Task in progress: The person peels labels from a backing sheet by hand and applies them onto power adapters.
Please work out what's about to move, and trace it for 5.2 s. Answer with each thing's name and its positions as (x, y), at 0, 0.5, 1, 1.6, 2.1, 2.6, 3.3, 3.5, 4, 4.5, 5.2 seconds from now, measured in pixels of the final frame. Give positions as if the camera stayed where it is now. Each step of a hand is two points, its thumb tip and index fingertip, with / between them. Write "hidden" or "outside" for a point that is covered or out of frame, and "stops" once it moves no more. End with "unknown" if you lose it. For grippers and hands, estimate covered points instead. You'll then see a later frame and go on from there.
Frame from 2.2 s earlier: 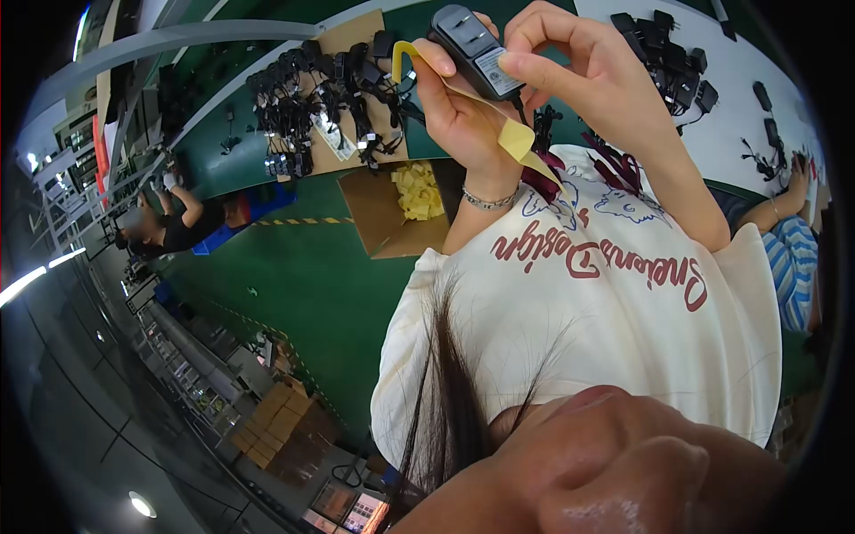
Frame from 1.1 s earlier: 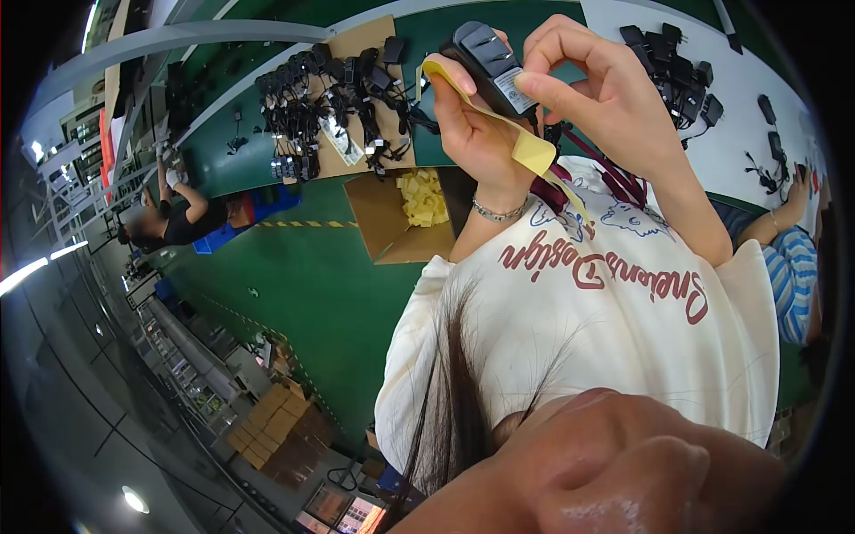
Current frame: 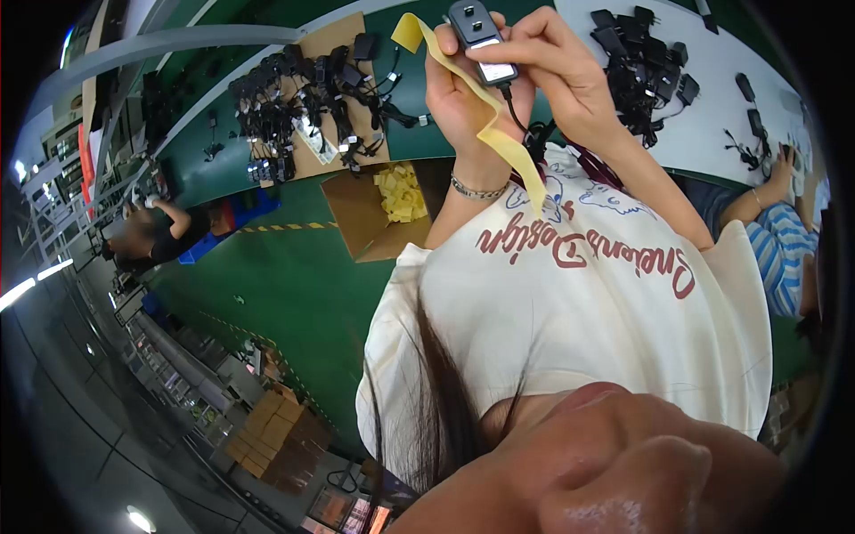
black power adapter: (481, 40) (653, 48) hidden hidden hidden hidden hidden hidden hidden hidden hidden
yellow label backing strip: (481, 104) (621, 69) (564, 45) hidden hidden hidden hidden hidden hidden hidden hidden
black power adapter: (363, 47) (363, 47) (363, 47) (363, 47) (363, 47) (363, 47) (363, 47) (363, 47) (353, 29) (386, 105) (367, 78)
silver printed label: hidden hidden hidden (421, 128) (366, 196) (429, 131) (469, 111) (488, 110) (528, 74) (493, 69) (357, 83)
left hand: (424, 44)/(445, 39) (596, 28)/(598, 18) (542, 8)/outside (420, 112)/(418, 95) (373, 260)/(364, 252) (302, 121)/(282, 123) (320, 107)/(295, 104) (363, 59)/(334, 58) (358, 36)/(361, 27) (293, 77)/(293, 73) (260, 91)/(267, 78)
right hand: (509, 87)/(512, 78) (641, 58)/(658, 54) (611, 37)/(609, 4) (430, 127)/(438, 110) (366, 199)/(376, 193) (431, 131)/(438, 127) (473, 108)/(480, 104) (494, 108)/(501, 105) (532, 79)/(533, 84) (508, 70)/(505, 74) (361, 85)/(353, 41)

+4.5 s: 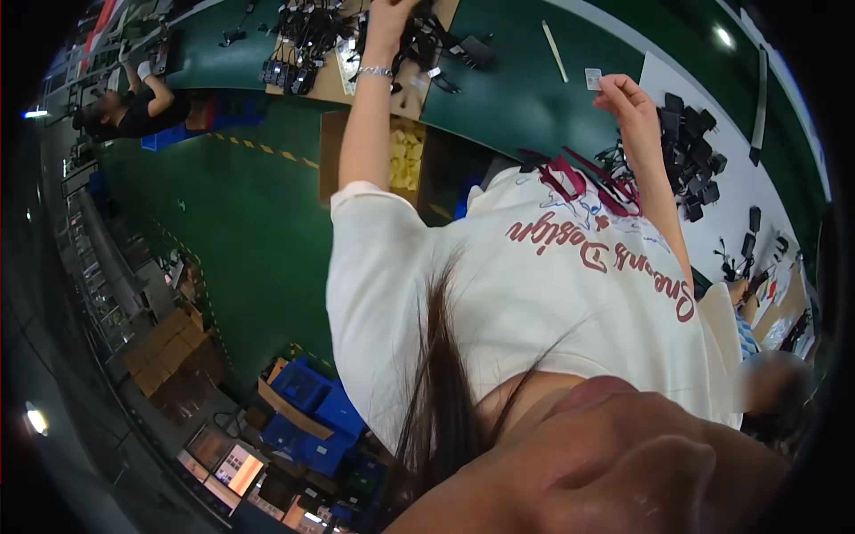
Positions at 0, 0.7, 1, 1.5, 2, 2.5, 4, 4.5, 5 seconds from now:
black power adapter: hidden outside outside outside (575, 51) (563, 56) (551, 58) (549, 57) (568, 61)
black power adapter: (478, 52) (454, 26) (448, 50) (482, 30) (449, 30) stops
silver printed label: (593, 79) (481, 18) (429, 1) outside (619, 75) (577, 70) (567, 71) stops
left hand: outside outside outside outside (532, 25)/(591, 59) (525, 30)/(572, 51) (512, 33)/(559, 51) (506, 42)/(563, 57) (544, 31)/(589, 59)
right hand: (605, 87)/(598, 88) (443, 28)/outside (437, 61)/(429, 2) (479, 35)/outside (637, 78)/(618, 74) (591, 67)/(587, 73) (594, 80)/(589, 81) (595, 99)/(595, 97) (602, 72)/(595, 66)

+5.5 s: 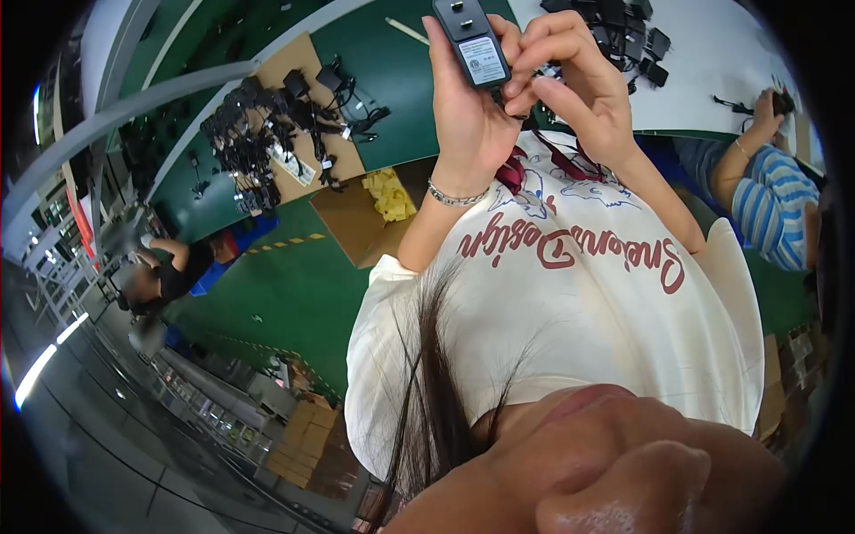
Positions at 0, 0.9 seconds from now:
left hand: (426, 21)/(491, 29) (524, 47)/(518, 19)
right hand: (517, 54)/(506, 41) (522, 46)/(528, 28)

